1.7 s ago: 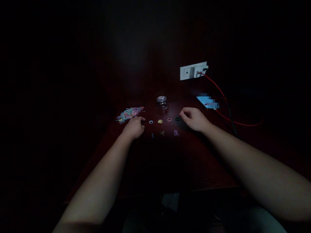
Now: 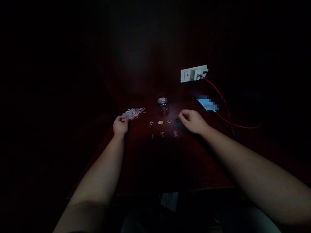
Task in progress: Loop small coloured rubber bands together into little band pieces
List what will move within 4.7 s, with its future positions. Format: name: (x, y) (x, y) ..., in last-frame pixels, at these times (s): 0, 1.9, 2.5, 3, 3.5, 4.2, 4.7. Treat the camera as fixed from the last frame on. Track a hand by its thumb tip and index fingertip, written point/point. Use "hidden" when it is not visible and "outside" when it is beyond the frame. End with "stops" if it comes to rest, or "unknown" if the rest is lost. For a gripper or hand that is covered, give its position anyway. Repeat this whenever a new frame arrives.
small light-blue band: hidden hidden hidden hidden hidden (163, 121) (167, 126)
left hand: (127, 120)/(126, 118) (123, 118)/(130, 118) (132, 114)/(138, 120) (127, 119)/(128, 116) (125, 118)/(129, 117) (161, 122)/(158, 118) (167, 129)/(164, 124)
right hand: (179, 117)/(180, 121) (179, 117)/(180, 121) (178, 117)/(180, 121) (177, 118)/(179, 122) (177, 119)/(179, 122) (172, 126)/(171, 124) (169, 128)/(169, 127)

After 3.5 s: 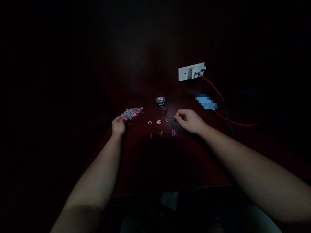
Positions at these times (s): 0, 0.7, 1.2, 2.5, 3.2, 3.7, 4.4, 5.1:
small light-blue band: hidden (161, 121) (165, 126) stops
left hand: (123, 118)/(127, 118) (159, 122)/(155, 117) (165, 128)/(162, 124) (163, 125)/(164, 125) (164, 128)/(164, 128) (163, 128)/(163, 128) (163, 127)/(164, 127) (162, 127)/(163, 125)
right hand: (175, 118)/(177, 121) (170, 125)/(169, 123) (167, 127)/(167, 127) (168, 127)/(167, 125) (168, 126)/(168, 127) (167, 127)/(167, 125) (169, 125)/(169, 126) (170, 124)/(169, 125)

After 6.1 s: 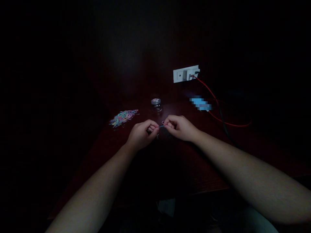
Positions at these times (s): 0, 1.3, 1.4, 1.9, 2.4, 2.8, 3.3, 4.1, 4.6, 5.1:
small light-blue band: (161, 126) (162, 127) (161, 128) (149, 127) (142, 125) (142, 127) (142, 126) (149, 128) (160, 133) (160, 132)
left hand: (157, 129)/(158, 128) (158, 129)/(158, 129) (158, 129)/(158, 129) (147, 128)/(146, 128) (140, 127)/(140, 127) (139, 130)/(140, 129) (140, 128)/(141, 129) (148, 129)/(147, 132) (159, 135)/(158, 136) (157, 135)/(157, 136)
right hand: (166, 127)/(165, 128) (166, 127)/(167, 130) (166, 128)/(166, 130) (167, 128)/(166, 128) (167, 128)/(167, 128) (167, 129)/(167, 129) (167, 128)/(168, 129) (165, 129)/(165, 128) (163, 133)/(163, 134) (165, 130)/(163, 132)

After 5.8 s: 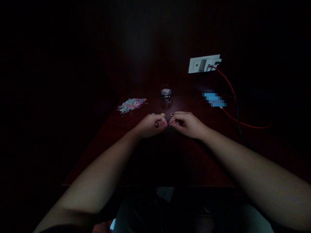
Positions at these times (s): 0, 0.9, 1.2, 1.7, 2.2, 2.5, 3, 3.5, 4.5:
small light-blue band: (168, 125) (168, 124) (160, 124) (153, 125) (154, 127) (154, 128) (155, 129) (155, 128) (154, 127)
left hand: (167, 127)/(166, 127) (164, 125)/(164, 125) (159, 125)/(159, 125) (150, 127)/(153, 125) (150, 128)/(154, 125) (148, 129)/(156, 125) (152, 128)/(155, 129) (150, 125)/(156, 126) (156, 131)/(155, 128)
right hand: (171, 125)/(170, 126) (173, 125)/(172, 126) (174, 124)/(174, 125) (176, 120)/(177, 121) (176, 121)/(177, 122) (176, 120)/(176, 122) (175, 121)/(176, 122) (179, 116)/(178, 118) (179, 115)/(179, 118)

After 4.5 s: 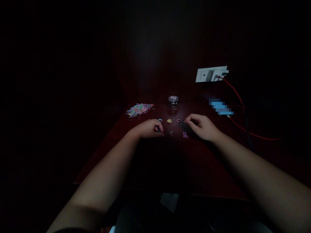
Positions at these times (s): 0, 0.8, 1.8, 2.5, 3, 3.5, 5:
small bluish-purple band: hidden hidden hidden hidden (146, 120) (150, 118) (179, 128)
left hand: (162, 136)/(162, 133) (162, 130)/(162, 128) (160, 131)/(161, 127) (143, 122)/(142, 119) (144, 122)/(145, 120) (147, 119)/(148, 118) (176, 129)/(177, 125)
right hand: (186, 122)/(186, 124) (187, 121)/(186, 124) (186, 121)/(185, 124) (186, 122)/(186, 125) (186, 122)/(186, 126) (186, 123)/(186, 126) (182, 129)/(180, 131)

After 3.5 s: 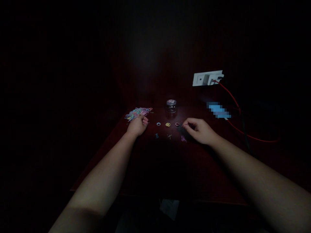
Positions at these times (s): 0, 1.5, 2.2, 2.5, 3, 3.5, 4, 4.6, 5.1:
small bluish-purple band: (149, 122) (177, 132) stops
left hand: (146, 123)/(147, 122) (175, 133)/(176, 129) stops
right hand: (184, 126)/(184, 129) (180, 133)/(179, 134) (179, 136)/(178, 132) (179, 133)/(178, 132) stops

